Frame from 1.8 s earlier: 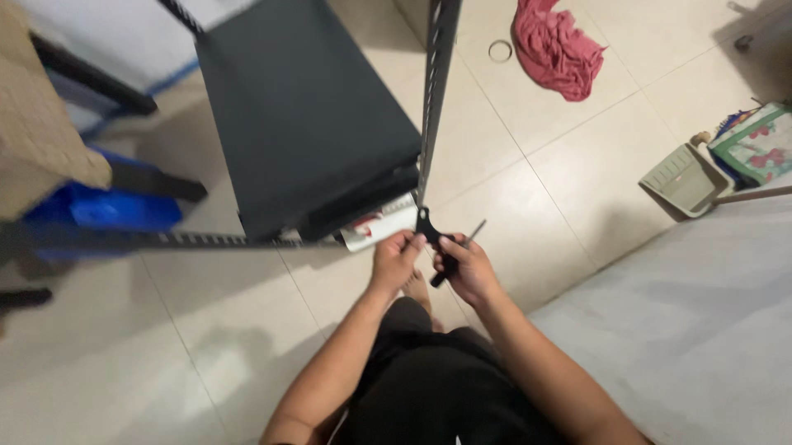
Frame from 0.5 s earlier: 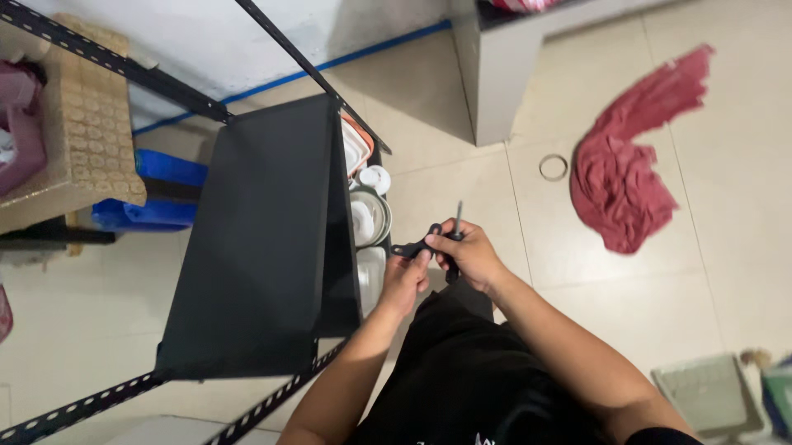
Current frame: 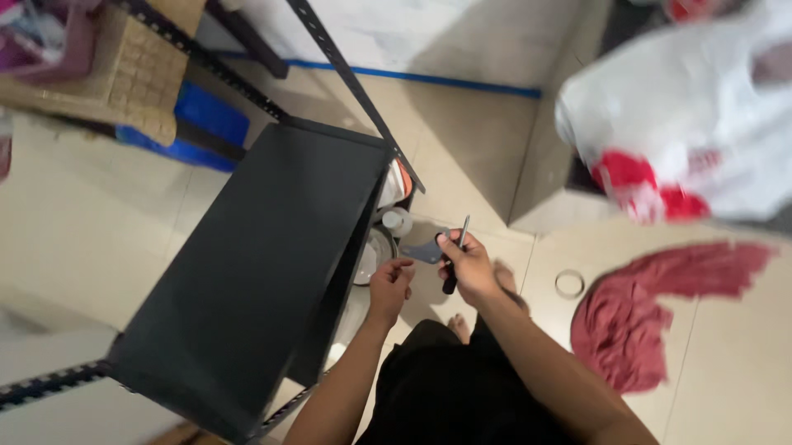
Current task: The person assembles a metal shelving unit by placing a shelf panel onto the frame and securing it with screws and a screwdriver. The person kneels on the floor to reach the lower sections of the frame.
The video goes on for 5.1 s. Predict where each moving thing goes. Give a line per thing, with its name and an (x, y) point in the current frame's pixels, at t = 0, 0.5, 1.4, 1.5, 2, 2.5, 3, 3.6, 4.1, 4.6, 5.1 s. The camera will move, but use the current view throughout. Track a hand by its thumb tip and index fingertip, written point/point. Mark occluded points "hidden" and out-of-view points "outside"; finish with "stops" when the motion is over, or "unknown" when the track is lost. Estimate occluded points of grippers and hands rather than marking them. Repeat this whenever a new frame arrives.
black metal shelf panel: (254, 272) (254, 272) (192, 159) (192, 171) (134, 150) (139, 91) (135, 66) (129, 69) (130, 46) (141, 56) (138, 49)
black corner bracket: (428, 251) (440, 144) (395, 52) (393, 52) (372, 28) (369, 6) outside outside outside outside hidden
black-handled screwdriver: (457, 256) (475, 141) (414, 53) (411, 52) (397, 25) (383, 5) outside outside outside outside outside
left hand: (412, 270)/(413, 265) (427, 167)/(423, 166) (338, 46)/(343, 60) (329, 44)/(336, 57) outside outside outside outside outside outside outside
right hand: (442, 237)/(444, 240) (457, 137)/(461, 135) (401, 47)/(404, 42) (397, 46)/(400, 42) (386, 20)/(388, 13) (372, 3)/outside outside outside outside outside outside

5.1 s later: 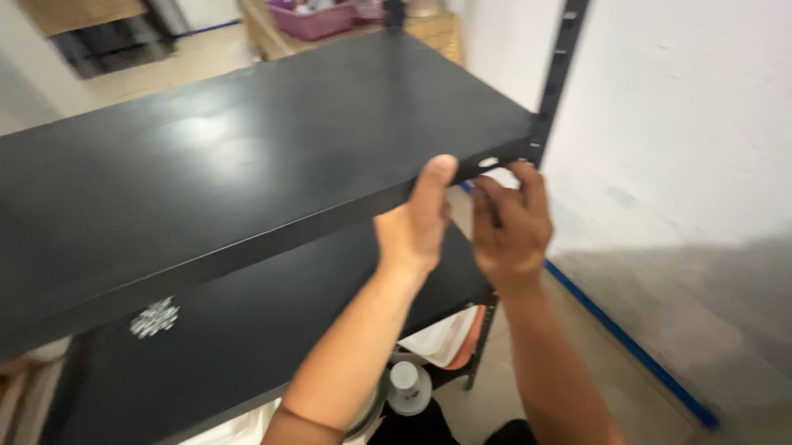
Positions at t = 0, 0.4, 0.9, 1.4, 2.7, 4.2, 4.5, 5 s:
black metal shelf panel: (241, 167) (130, 193) (176, 187) (218, 169) (310, 162) (305, 174) (305, 160) (286, 160)
black corner bracket: hidden hidden hidden hidden (494, 193) (491, 178) (505, 166) (504, 163)
black-handled screwdriver: (490, 208) (495, 198) (490, 209) hidden hidden (467, 253) (497, 231) (499, 226)
left hand: (442, 159)/(436, 160) (444, 159)/(447, 162) (447, 173)/(448, 175) (440, 162)/(438, 155) (429, 207)/(419, 189) (444, 201)/(441, 212) (464, 174)/(457, 174) (460, 162)/(452, 162)
right hand: (482, 191)/(483, 179) (484, 193)/(478, 183) (479, 192)/(476, 192) (476, 184)/(467, 176) (469, 221)/(466, 197) (469, 209)/(477, 206) (477, 195)/(485, 192) (462, 200)/(491, 182)

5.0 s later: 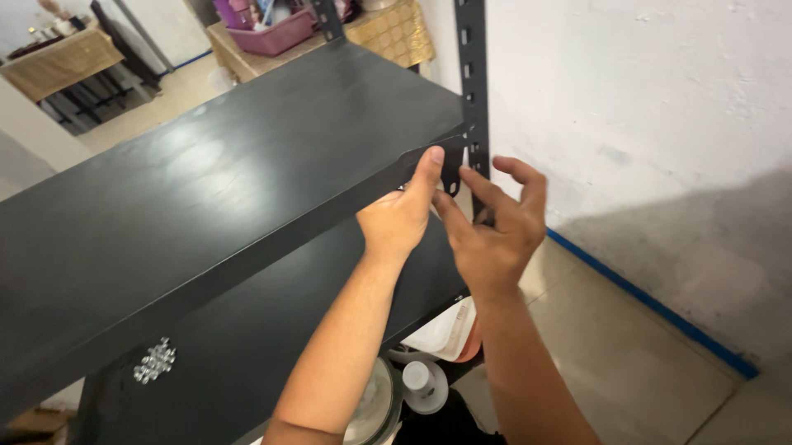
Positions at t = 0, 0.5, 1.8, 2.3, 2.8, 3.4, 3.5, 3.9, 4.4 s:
black metal shelf panel: (210, 192) (243, 195) (266, 211) (267, 208) (237, 172) stops
black corner bracket: (452, 163) (465, 158) (461, 179) (467, 176) (444, 142) stops
black-handled screwdriver: (484, 218) (482, 213) (475, 232) (488, 235) (503, 262) (477, 270) (486, 266) (510, 269) (510, 272)
left hand: (434, 151)/(427, 151) (442, 150)/(432, 146) (414, 188)/(412, 184) (425, 191)/(416, 180) (402, 247)/(401, 225) (435, 242)/(444, 214) (431, 234)/(441, 212) (442, 229)/(449, 232) (441, 238)/(454, 244)
right hand: (441, 193)/(469, 170) (454, 176)/(470, 173) (445, 200)/(460, 188) (446, 206)/(469, 187) (460, 254)/(464, 250) (444, 262)/(448, 250) (455, 254)/(461, 246) (478, 239)/(480, 236) (475, 241)/(476, 229)

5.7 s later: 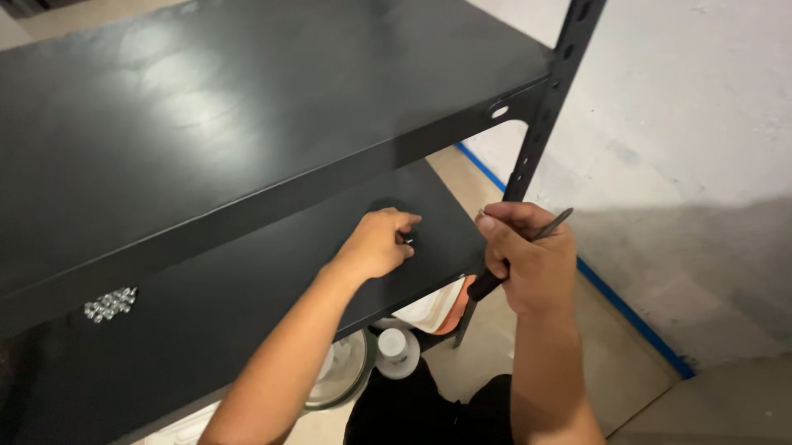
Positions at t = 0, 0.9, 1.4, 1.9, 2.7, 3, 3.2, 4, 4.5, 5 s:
black metal shelf panel: (235, 111) (235, 111) (235, 111) (235, 111) (235, 111) (235, 111) (235, 111) (237, 93) (250, 97) (247, 92)
black-handled screwdriver: (520, 255) (515, 260) (509, 266) (524, 272) (638, 169) (635, 154) (641, 156) (631, 140) (635, 162) (624, 147)
small silver screw: (481, 213) (482, 224) (477, 234) (504, 200) (589, 96) (588, 86) (587, 86) (558, 98) (568, 97) (564, 92)
small silver screw: (408, 241) (294, 248) stops
left hand: (407, 250)/(416, 222) (321, 247)/(330, 222) (74, 305)/(73, 287) (101, 278)/(98, 262) (136, 274)/(133, 260) (343, 202)/(350, 199) (462, 115)/(471, 121) (514, 79)/(515, 92) (514, 82)/(520, 96) (513, 92)/(526, 103)
right hand: (485, 220)/(489, 212) (489, 229)/(490, 221) (481, 239)/(480, 237) (492, 242)/(493, 233) (592, 111)/(604, 100) (592, 92)/(600, 80) (589, 94)/(602, 82) (572, 100)/(580, 88) (580, 99)/(586, 95) (580, 85)/(583, 89)

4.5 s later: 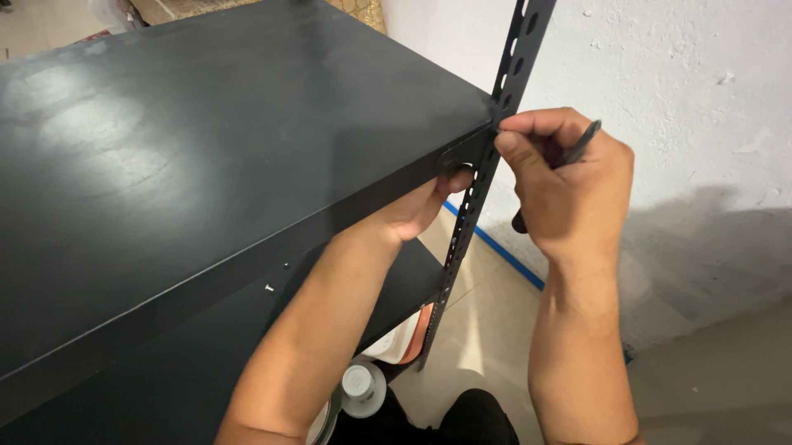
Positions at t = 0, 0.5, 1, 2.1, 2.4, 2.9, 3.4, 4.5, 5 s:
black metal shelf panel: (198, 148) (196, 146) (191, 152) (225, 151) (224, 153) (229, 154) (240, 154) (128, 187) (80, 199)
black-handled screwdriver: (557, 176) (547, 164) (535, 188) (551, 179) (544, 184) (539, 183) (548, 179) (543, 186) (535, 213)
left hand: (453, 120)/(459, 131) (453, 128)/(465, 135) (449, 136)/(465, 144) (447, 183)/(452, 168) (444, 185)/(446, 170) (442, 183)/(448, 172) (449, 183)/(451, 171) (459, 133)/(470, 140) (494, 129)/(503, 138)
right hand: (507, 130)/(511, 127) (505, 119)/(507, 122) (493, 143)/(497, 135) (504, 141)/(505, 137) (502, 146)/(502, 141) (500, 141)/(501, 139) (506, 131)/(513, 132) (503, 135)/(514, 126) (533, 164)/(535, 171)

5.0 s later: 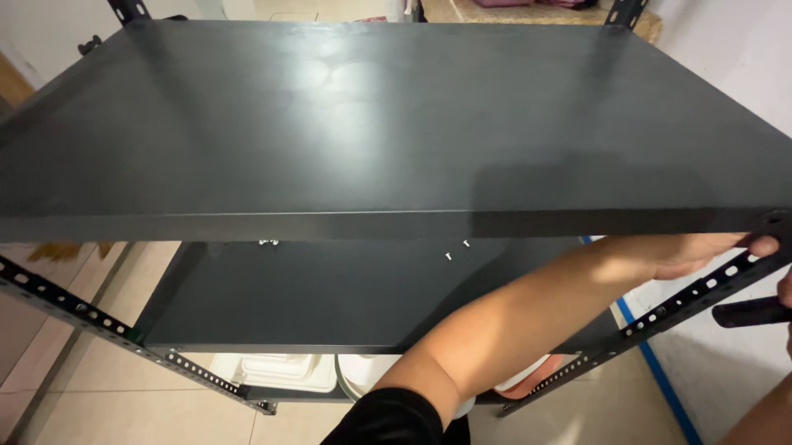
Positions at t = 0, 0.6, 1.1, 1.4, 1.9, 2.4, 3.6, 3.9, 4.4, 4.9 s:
black metal shelf panel: (377, 124) (379, 132) (451, 111) (468, 119) (470, 128) (456, 124) (501, 140) (469, 124) (452, 124) (457, 123)
black-handled screwdriver: (761, 311) (774, 294) outside outside outside outside outside outside outside outside
left hand: (783, 198)/(791, 212) (756, 197)/(748, 215) (731, 153)/(750, 165) (720, 158)/(739, 170) (714, 168)/(729, 177) (725, 188)/(737, 192) (670, 186)/(662, 179) (668, 177)/(653, 176) (642, 179)/(641, 186) (652, 237)/(663, 193)
right hand: (790, 257)/(787, 265) outside outside outside outside outside outside outside outside outside

